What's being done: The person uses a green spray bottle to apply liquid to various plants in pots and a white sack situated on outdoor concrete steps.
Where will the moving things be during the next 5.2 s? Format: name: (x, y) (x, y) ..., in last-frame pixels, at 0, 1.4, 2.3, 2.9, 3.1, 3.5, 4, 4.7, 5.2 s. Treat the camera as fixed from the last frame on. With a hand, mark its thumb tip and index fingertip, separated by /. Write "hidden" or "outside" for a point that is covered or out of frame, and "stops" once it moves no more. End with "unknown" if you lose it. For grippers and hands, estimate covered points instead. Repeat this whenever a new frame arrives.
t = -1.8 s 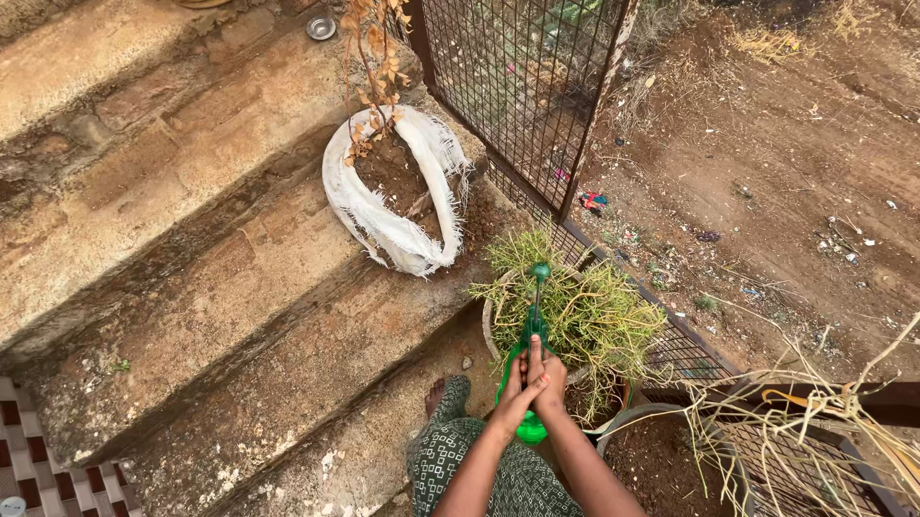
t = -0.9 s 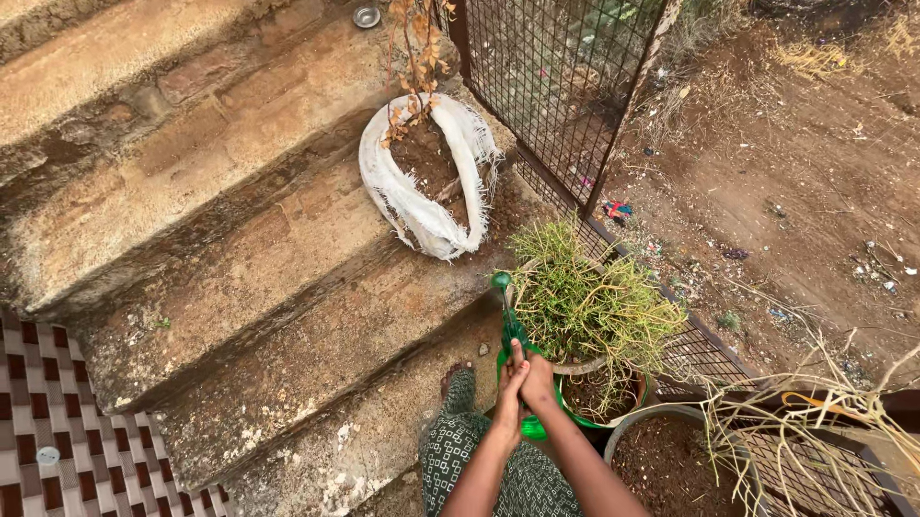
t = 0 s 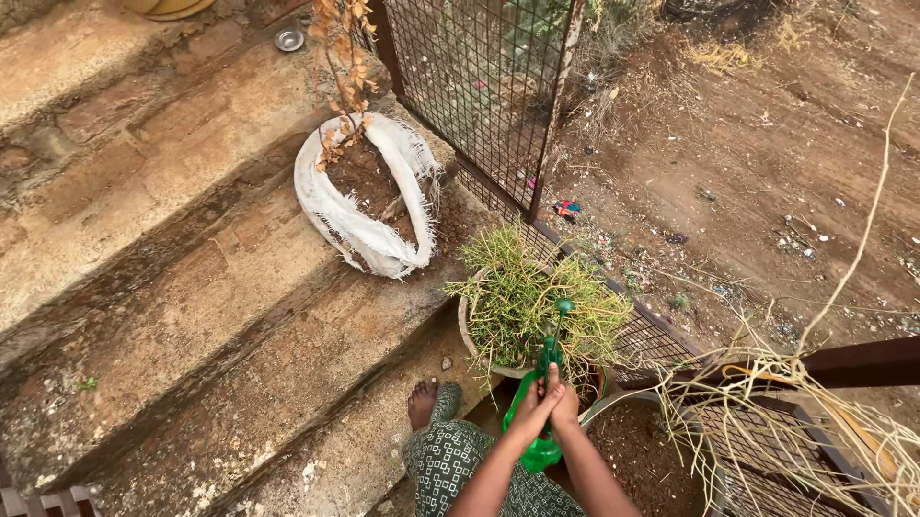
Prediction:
green spray bottle: (538, 405) (545, 404) (549, 410) (565, 419) (567, 417) (556, 418) (539, 408) stops
left hand: (561, 385)/(552, 378) (580, 387)/(562, 377) (567, 378)/(551, 379) (579, 379)/(573, 389) (582, 379)/(573, 385) (570, 380)/(559, 385) (549, 371)/(536, 372) stops
right hand: (552, 358)/(538, 385) (572, 359)/(555, 382) (548, 361)/(544, 393) (558, 363)/(560, 396) (561, 363)/(566, 397) (546, 363)/(549, 393) (527, 354)/(531, 385) stops

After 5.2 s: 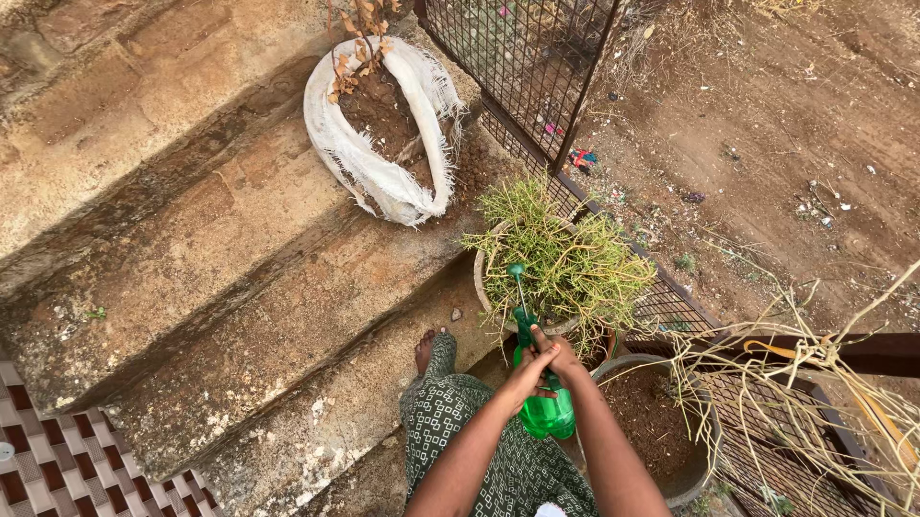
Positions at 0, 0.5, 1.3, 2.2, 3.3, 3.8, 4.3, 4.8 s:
green spray bottle: (539, 379) (533, 373) (526, 362) (531, 361) (551, 358) (548, 345) (543, 339) (549, 337)
left hand: (554, 346)/(540, 344) (546, 340)/(534, 338) (542, 333)/(525, 326) (548, 333)/(533, 323) (542, 337)/(537, 331) (544, 342)/(509, 334) (545, 337)/(506, 336) (542, 341)/(522, 327)
right hand: (532, 323)/(530, 352) (524, 318)/(525, 344) (526, 310)/(524, 338) (532, 308)/(528, 337) (569, 299)/(560, 328) (569, 283)/(559, 302) (542, 283)/(538, 307) (556, 278)/(550, 301)

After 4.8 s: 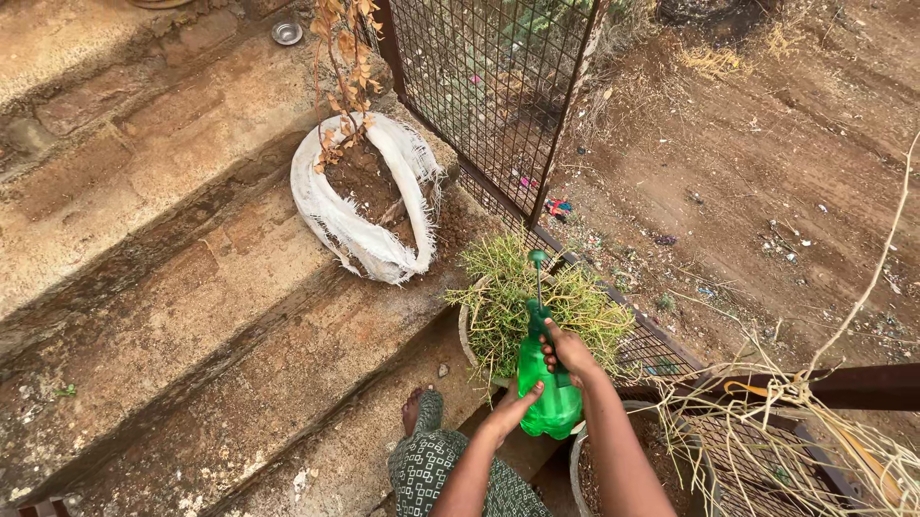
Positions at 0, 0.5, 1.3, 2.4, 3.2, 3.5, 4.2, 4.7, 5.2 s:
green spray bottle: (546, 379) (580, 399) (594, 413) (570, 423) (588, 437) (573, 415) (525, 397) stops
left hand: (540, 382)/(519, 372) (558, 402)/(551, 384) (549, 391)/(555, 382) (534, 400)/(534, 378) (536, 401)/(540, 389) (535, 405)/(528, 395) (479, 377)/(490, 386) (485, 373)/(473, 383) (488, 374)/(477, 385)
right hand: (548, 320)/(543, 342) (601, 346)/(589, 365) (613, 363)/(605, 387) (565, 368)/(564, 393) (595, 383)/(587, 410) (582, 360)/(575, 386) (574, 330)/(556, 350) stops

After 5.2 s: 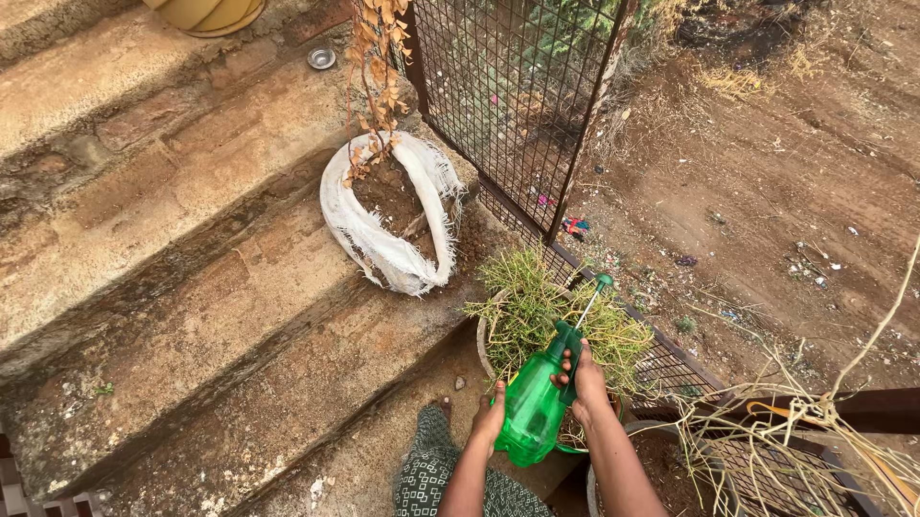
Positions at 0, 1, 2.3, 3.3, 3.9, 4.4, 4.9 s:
green spray bottle: (539, 398) (544, 402) (538, 420) (562, 451) (589, 460) (587, 461) (565, 436)
left hand: (501, 379)/(491, 391) (510, 382)/(492, 392) (500, 409)/(493, 424) (547, 414)/(545, 419) (581, 419)/(573, 414) (584, 422)/(578, 457) (577, 419)/(574, 427)
right hand: (588, 341)/(566, 355) (602, 350)/(580, 363) (581, 357)/(565, 375) (558, 409)/(556, 436) (590, 423)/(586, 450) (599, 433)/(590, 456) (572, 420)/(559, 433)

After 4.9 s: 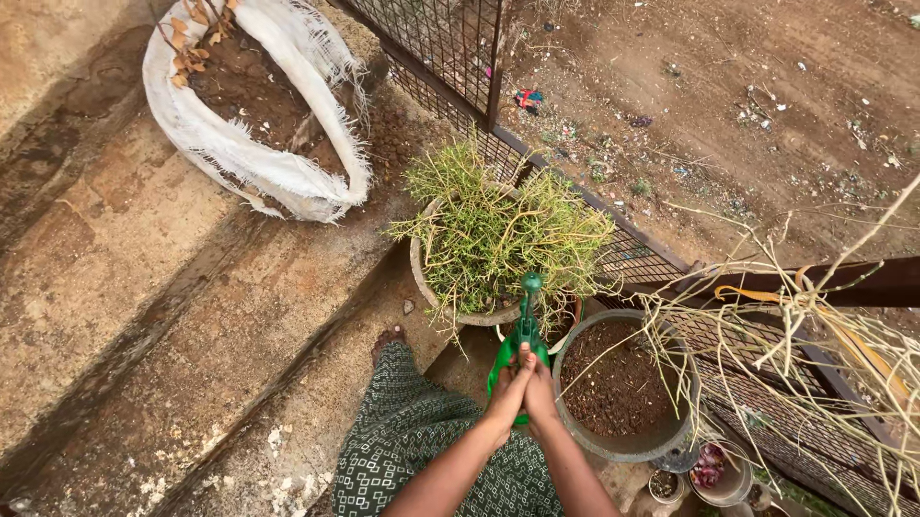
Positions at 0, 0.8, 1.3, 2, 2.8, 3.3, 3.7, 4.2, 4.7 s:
green spray bottle: (519, 371) (492, 372) (494, 368) (495, 367) (493, 368) (492, 369) (525, 383) (543, 391) (541, 389)
left hand: (532, 359)/(528, 358) (527, 369)/(504, 363) (524, 369)/(504, 366) (523, 370)/(501, 364) (521, 370)/(499, 362) (518, 372)/(498, 364) (550, 373)/(533, 368) (570, 372)/(554, 368) (564, 366)/(553, 361)
right hand: (526, 350)/(513, 364) (520, 346)/(499, 343) (513, 345)/(500, 348) (510, 348)/(499, 351) (511, 346)/(497, 355) (514, 348)/(500, 355) (541, 361)/(528, 374) (544, 355)/(538, 373) (538, 352)/(536, 375)

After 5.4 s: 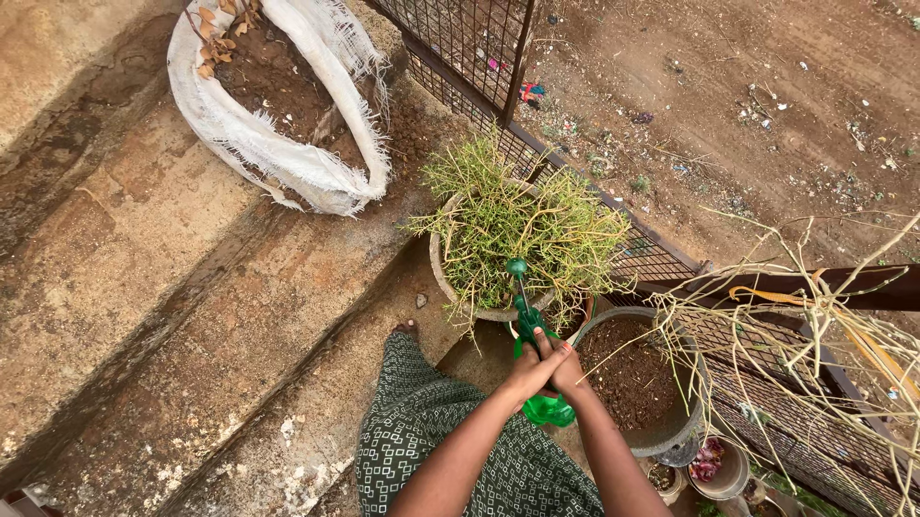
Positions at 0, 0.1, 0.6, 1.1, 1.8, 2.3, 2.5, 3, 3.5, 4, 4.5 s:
left hand: (566, 345)/(544, 344) (564, 343)/(540, 348) (560, 348)/(528, 350) (567, 340)/(530, 345) (579, 354)/(535, 346) (588, 388)/(560, 343) (582, 376)/(526, 330) (571, 359)/(524, 335) (573, 361)/(523, 336) (574, 359)/(526, 330) (576, 359)/(528, 331)
right hand: (538, 331)/(534, 350) (536, 329)/(532, 347) (534, 329)/(537, 347) (536, 327)/(533, 340) (538, 318)/(538, 339) (541, 314)/(540, 334) (541, 314)/(541, 335) (541, 317)/(542, 342) (538, 318)/(540, 342) (541, 313)/(546, 340) (544, 312)/(546, 339)

